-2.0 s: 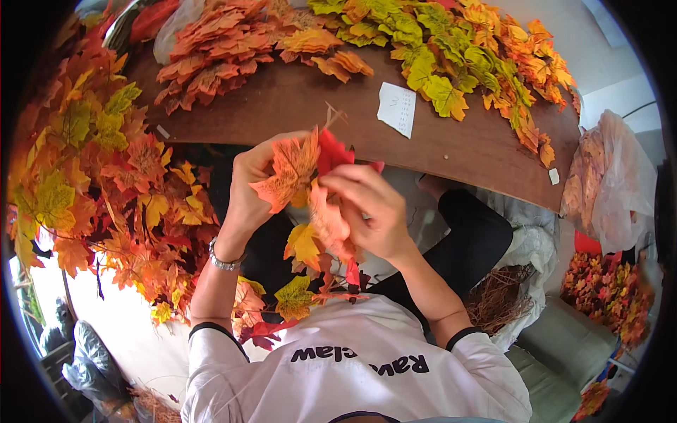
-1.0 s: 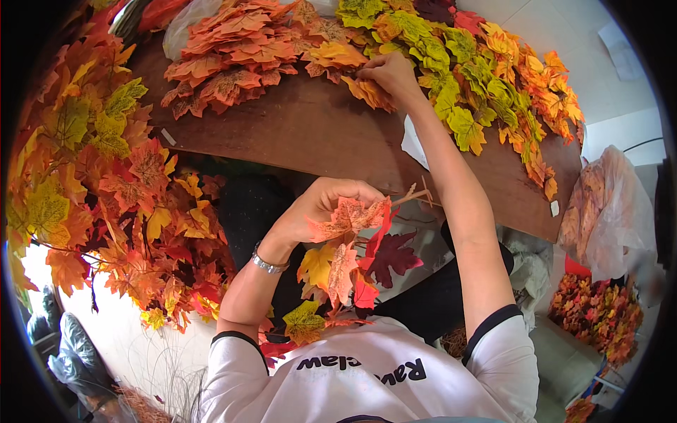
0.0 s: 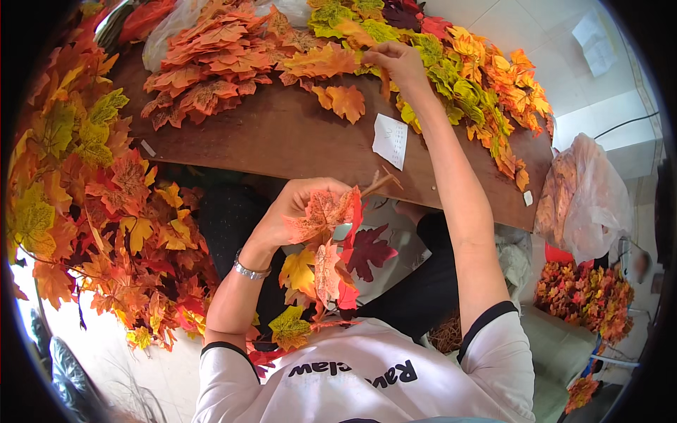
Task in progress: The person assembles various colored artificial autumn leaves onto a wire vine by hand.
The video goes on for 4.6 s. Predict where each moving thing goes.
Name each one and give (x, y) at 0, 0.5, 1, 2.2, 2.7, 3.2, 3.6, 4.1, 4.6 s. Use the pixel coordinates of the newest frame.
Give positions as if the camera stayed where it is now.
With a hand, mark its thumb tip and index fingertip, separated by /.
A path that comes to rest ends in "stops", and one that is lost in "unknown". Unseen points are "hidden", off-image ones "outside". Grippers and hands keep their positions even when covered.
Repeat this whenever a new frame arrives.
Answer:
wire vine with autumn leaves: (326, 254) (322, 249) (357, 257) (364, 266) (364, 266) (369, 262) (362, 270) (356, 263) (360, 268)
plain orange leaf sprig: (370, 53) (436, 147) (431, 166) (423, 163) (417, 170) (414, 190) (422, 199) (407, 194) (420, 211)
left hand: (346, 219)/(353, 203) (329, 208)/(337, 184) (379, 200)/(382, 160) (392, 231)/(390, 192) (396, 225)/(388, 184) (387, 204)/(381, 174) (389, 231)/(390, 197) (390, 211)/(389, 200) (368, 179)/(378, 173)
right hand: (369, 55)/(369, 56) (440, 157)/(437, 157) (439, 195)/(426, 163) (415, 195)/(401, 171) (413, 194)/(403, 171) (398, 203)/(397, 181) (424, 212)/(403, 177) (392, 209)/(391, 184) (413, 228)/(392, 219)

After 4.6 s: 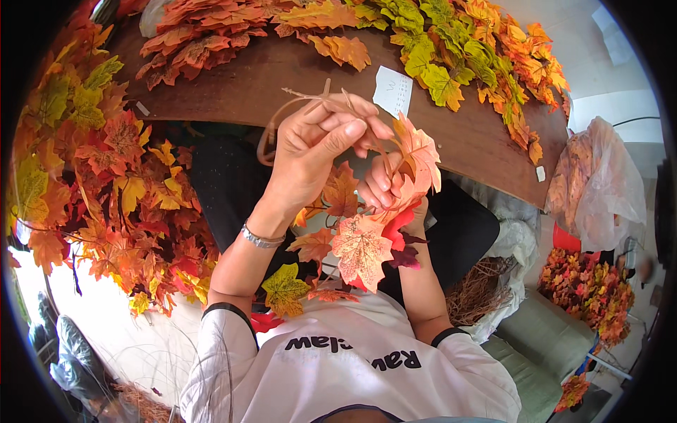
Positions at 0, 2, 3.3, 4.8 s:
wire vine with autumn leaves: (349, 222) (228, 298) (332, 252) (328, 200)
plain orange leaf sprig: (418, 159) hidden (360, 259) (358, 183)
left hand: (358, 119)/(370, 115) (225, 299)/(226, 296) (375, 212)/(372, 204) (354, 145)/(347, 142)
right hand: (411, 182)/(389, 171) (216, 346)/(209, 341) (361, 181)/(349, 170) (458, 69)/(458, 73)

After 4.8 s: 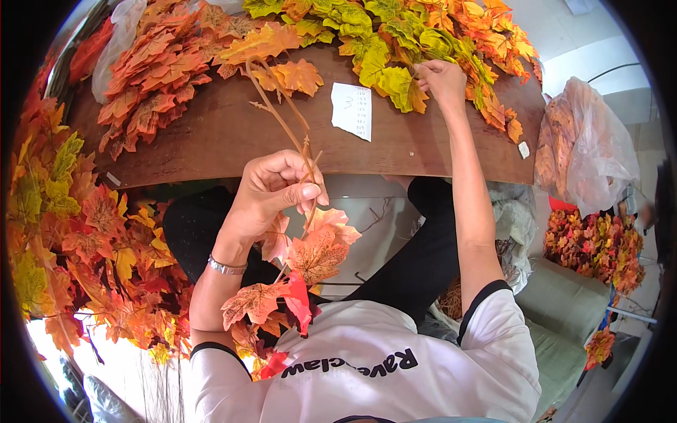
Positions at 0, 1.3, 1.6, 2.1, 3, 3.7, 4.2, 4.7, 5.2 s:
wire vine with autumn leaves: (301, 249) (298, 258) (297, 259) (298, 259) (294, 255) (304, 247) (306, 215) (295, 233) (297, 240)
plain orange leaf sprig: (328, 225) (337, 232) (335, 233) (335, 230) (324, 228) (328, 227) (325, 202) (319, 212) (320, 217)
yellow-green leaf sprig: (404, 85) (335, 106) (343, 104) (344, 107) (317, 141) (317, 161) (324, 159) (323, 156) (328, 135)
yellow red-tipped leaf sprig: hidden hidden hidden hidden hidden (450, 2) outside outside (391, 53)
left hand: (316, 187)/(309, 185) (316, 171)/(316, 165) (313, 174)/(314, 163) (311, 175)/(311, 159) (290, 154)/(291, 144) (298, 174)/(291, 163) (304, 169)/(304, 164) (303, 164)/(301, 162) (296, 140)/(296, 138)
right hand: (417, 64)/(418, 68) (346, 154)/(330, 159) (344, 152)/(318, 158) (336, 163)/(326, 169) (324, 173)/(306, 164) (475, 58)/(470, 58) (441, 5)/(443, 3) (472, 1)/(471, 3) (438, 69)/(419, 54)

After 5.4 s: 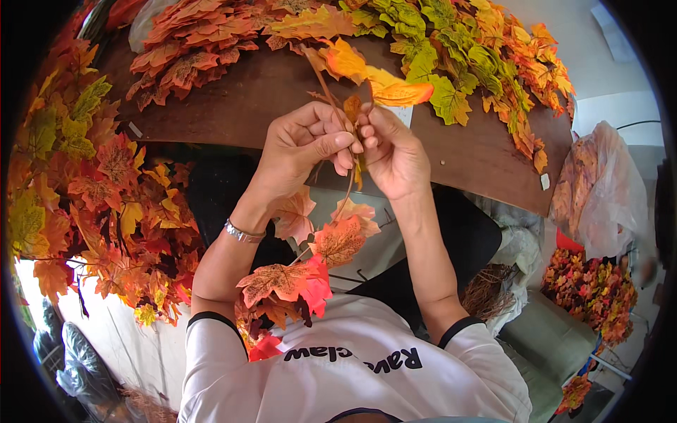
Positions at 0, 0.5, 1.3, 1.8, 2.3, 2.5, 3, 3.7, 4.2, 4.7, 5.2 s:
wire vine with autumn leaves: (323, 233) (314, 244) (316, 245) (310, 234) (301, 248) (289, 238) (279, 240) (280, 231) (279, 229) (283, 232) (300, 231)
plain orange leaf sprig: (351, 217) (343, 226) (341, 228) (330, 210) hidden hidden hidden hidden hidden hidden hidden
yellow-green leaf sprig: (354, 143) (326, 181) (326, 190) (325, 175) (374, 151) (369, 152) (331, 243) (327, 228) (327, 226) (330, 231) (348, 226)
yellow red-tipped leaf sprig: (372, 74) (354, 67) (383, 98) (355, 90) (313, 171) (321, 179) (294, 195) (282, 182) (277, 180) (285, 178) (295, 158)
speckled salmon leaf sprig: hidden hidden hidden hidden hidden hidden (283, 1) (282, 1) (294, 7) outside (424, 116)
left hand: (345, 133)/(345, 129) (341, 144)/(340, 136) (342, 144)/(339, 134) (338, 132)/(340, 121) (315, 143)/(319, 111) (314, 153)/(316, 116) (296, 186)/(339, 154) (330, 179)/(337, 155) (332, 178)/(337, 154) (328, 167)/(335, 148) (306, 118)/(313, 111)
right hand: (382, 109)/(371, 109) (374, 119)/(354, 119) (374, 133)/(354, 138) (354, 141)/(345, 139) (329, 201)/(330, 177) (328, 200)/(337, 177) outside outside outside outside (427, 142)/(422, 134)

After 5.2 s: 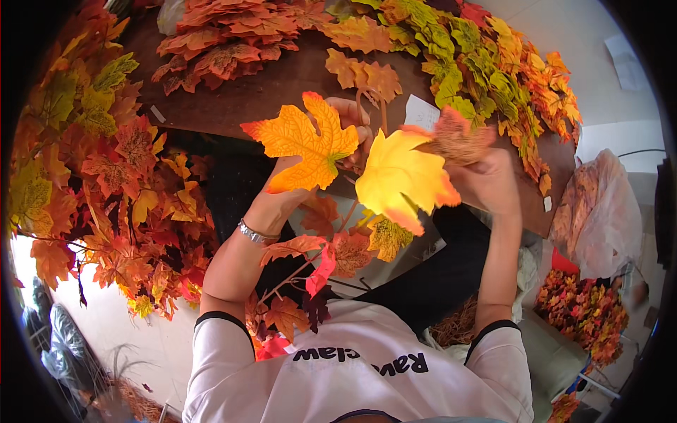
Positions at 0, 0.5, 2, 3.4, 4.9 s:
wire vine with autumn leaves: (338, 235) (344, 244) (350, 246) (368, 271) (327, 283)
plain orange leaf sprig: hidden hidden hidden (393, 298) (353, 306)
yellow-green leaf sprig: (386, 233) hidden hidden (417, 261) (368, 251)
yellow red-tipped leaf sprig: (351, 164) (367, 209) (368, 201) (376, 201) (309, 195)
speckled salmon leaf sprig: (457, 137) (391, 128) (395, 112) (392, 124) (269, 196)
left hand: (358, 126)/(361, 121) (323, 188)/(334, 152) (346, 149)/(358, 134) (386, 177)/(392, 162) (341, 135)/(331, 154)
right hand: (456, 162)/(451, 154) (424, 153)/(418, 147) (405, 162)/(393, 149) (461, 190)/(457, 190) (393, 244)/(373, 222)

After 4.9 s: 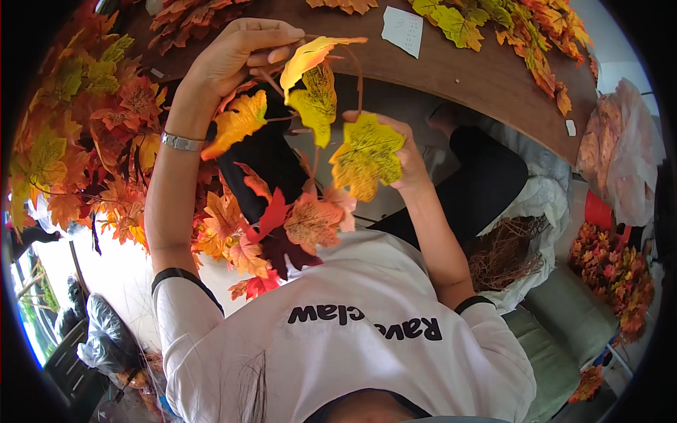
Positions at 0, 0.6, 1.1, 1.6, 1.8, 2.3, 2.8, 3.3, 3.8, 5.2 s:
wire vine with autumn leaves: (307, 180) (322, 206) (340, 221) (349, 157) (336, 161) (324, 169) (331, 148) (334, 133) (327, 126) (352, 150)
yellow-green leaf sprig: (349, 143) (329, 246) (343, 215) (358, 181) (346, 188) (341, 169) (342, 146) (353, 138) hidden (355, 141)
yellow red-tipped leaf sprig: (277, 90) (322, 204) (332, 234) (351, 168) (336, 159) (332, 164) (340, 161) (351, 151) (341, 142) (367, 177)
speckled salmon leaf sprig: (241, 97) (310, 169) (345, 184) (360, 127) (350, 118) (346, 116) (298, 142) (308, 137) (300, 135) (315, 150)
red leaf sprig: hidden hidden hidden hidden hidden hidden outside outside outside (432, 9)
left hand: (296, 30)/(291, 49) (364, 148)/(368, 150) (356, 222)/(374, 219) (398, 97)/(409, 98) (375, 71)/(388, 70) (353, 62)/(373, 58) (360, 89)/(364, 89) (373, 96)/(375, 97) (371, 93)/(376, 95) (385, 78)/(389, 73)
right hand: (378, 136)/(355, 117) (484, 65)/(481, 52) (495, 138)/(497, 122) (542, 68)/(549, 55) (515, 49)/(517, 35) (438, 115)/(432, 117) (434, 67)/(418, 50) outside outside (414, 76)/(403, 75)

